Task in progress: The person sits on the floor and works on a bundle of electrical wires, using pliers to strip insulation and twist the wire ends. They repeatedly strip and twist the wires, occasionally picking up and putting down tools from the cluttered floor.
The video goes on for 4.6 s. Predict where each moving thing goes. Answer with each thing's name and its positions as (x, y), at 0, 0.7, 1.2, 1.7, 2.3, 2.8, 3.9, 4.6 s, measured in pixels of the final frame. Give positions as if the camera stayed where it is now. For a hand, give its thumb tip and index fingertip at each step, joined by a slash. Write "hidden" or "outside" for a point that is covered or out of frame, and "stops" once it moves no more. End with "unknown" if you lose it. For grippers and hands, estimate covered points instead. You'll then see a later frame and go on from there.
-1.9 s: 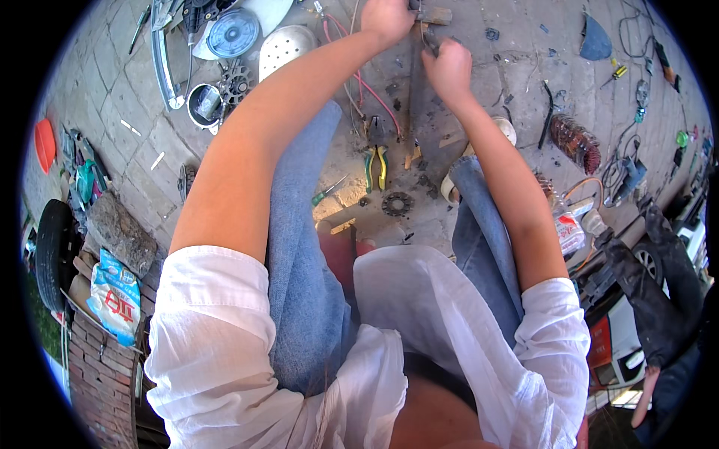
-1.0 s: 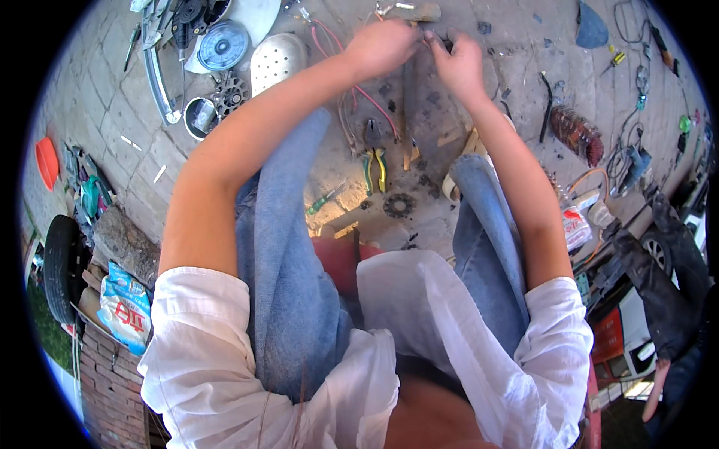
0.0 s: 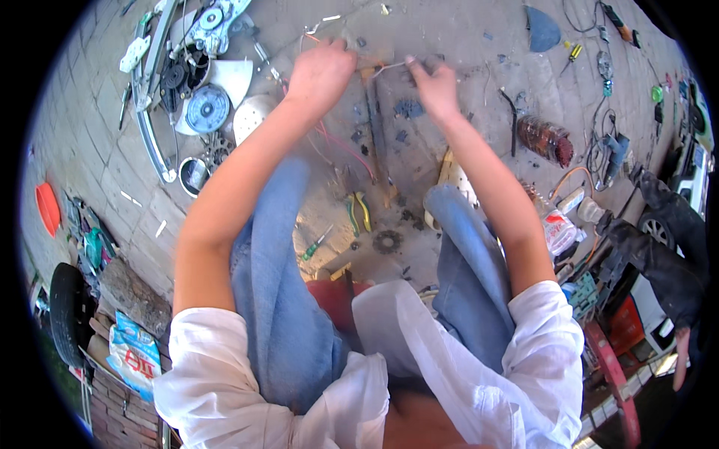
thin copper electrical wire with pale insulation: (337, 47) (327, 40) (323, 43) (344, 48) (353, 43) (361, 49) stops
left hand: (344, 67)/(344, 64) (364, 58)/(359, 50) (360, 60)/(350, 56) (358, 59)/(346, 59) (364, 55)/(354, 55) (360, 45)/(347, 48) stops
right hand: (407, 59)/(405, 66) (421, 89)/(435, 81) (413, 83)/(424, 74) (368, 80)/(376, 80) (391, 66)/(393, 76) (379, 64)/(382, 55) (372, 67)/(380, 60) (375, 72)/(382, 65)

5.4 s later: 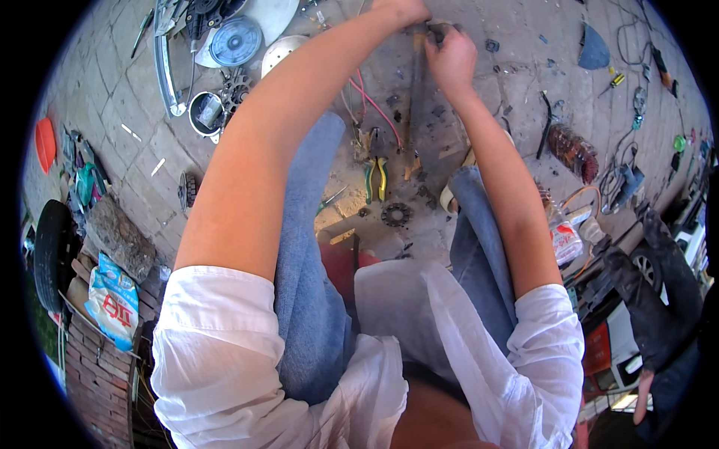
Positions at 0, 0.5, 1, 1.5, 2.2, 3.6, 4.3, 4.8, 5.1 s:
thin copper electrical wire with pale insulation: (422, 22) (424, 22) (413, 7) outside (391, 4) (372, 4) (382, 5) (431, 24) (427, 27)
left hand: (422, 14)/(409, 11) (421, 14)/(412, 11) (424, 15)/(414, 12) (425, 20)/(413, 12) (425, 30)/(416, 25) (421, 29)/(415, 22) (417, 26)/(409, 23) (427, 16)/(417, 16) (425, 16)/(414, 15)
right hand: (428, 36)/(434, 27) (425, 37)/(440, 37) (427, 43)/(439, 38) (425, 43)/(436, 39) (464, 77)/(470, 67) (532, 92)/(544, 91) (462, 91)/(478, 84) (441, 45)/(453, 47) (426, 43)/(436, 41)

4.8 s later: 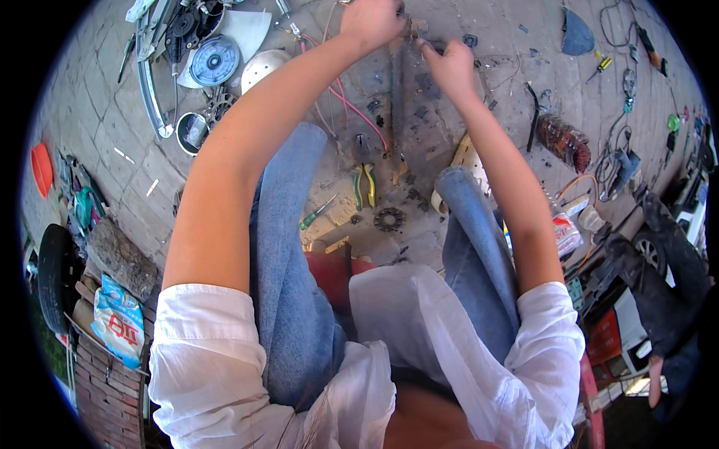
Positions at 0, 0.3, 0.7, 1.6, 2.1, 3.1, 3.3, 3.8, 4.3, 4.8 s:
thin copper electrical wire with pale insulation: (404, 25) (401, 27) (403, 24) (418, 16) (416, 26) (398, 28) (400, 29) (400, 23) (398, 27) (394, 30)
left hand: (399, 17)/(390, 18) (397, 17)/(387, 17) (392, 18)/(378, 17) (404, 9)/(403, 14) (405, 22)/(398, 32) (395, 16)/(392, 12) (394, 12)/(393, 7) (392, 8)/(383, 6) (390, 21)/(397, 11) (396, 29)/(399, 17)
right hand: (416, 44)/(429, 45) (402, 44)/(411, 41) (406, 42)/(416, 39) (425, 33)/(419, 38) (422, 39)/(417, 45) (402, 42)/(405, 49) (403, 41)/(401, 45) stops

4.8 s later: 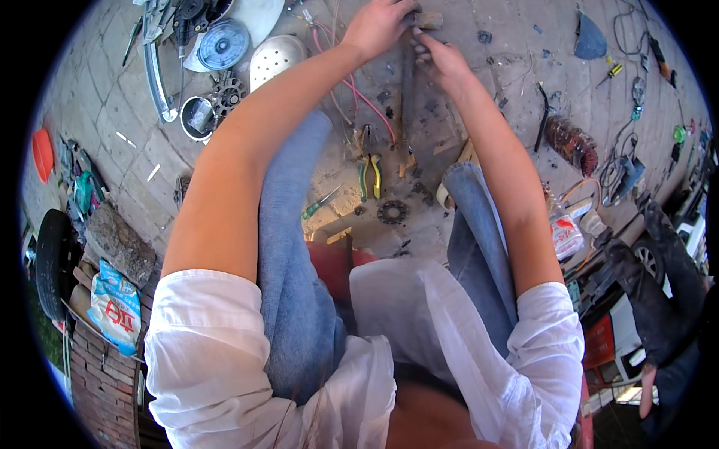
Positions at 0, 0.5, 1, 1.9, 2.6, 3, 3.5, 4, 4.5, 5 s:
right hand: (416, 30)/(412, 38) (429, 37)/(425, 42) (438, 37)/(450, 47) (422, 35)/(433, 39) (420, 31)/(429, 31) (418, 33)/(432, 36) (419, 33)/(434, 38) (422, 32)/(436, 36) (421, 29)/(434, 31) (420, 29)/(432, 30)

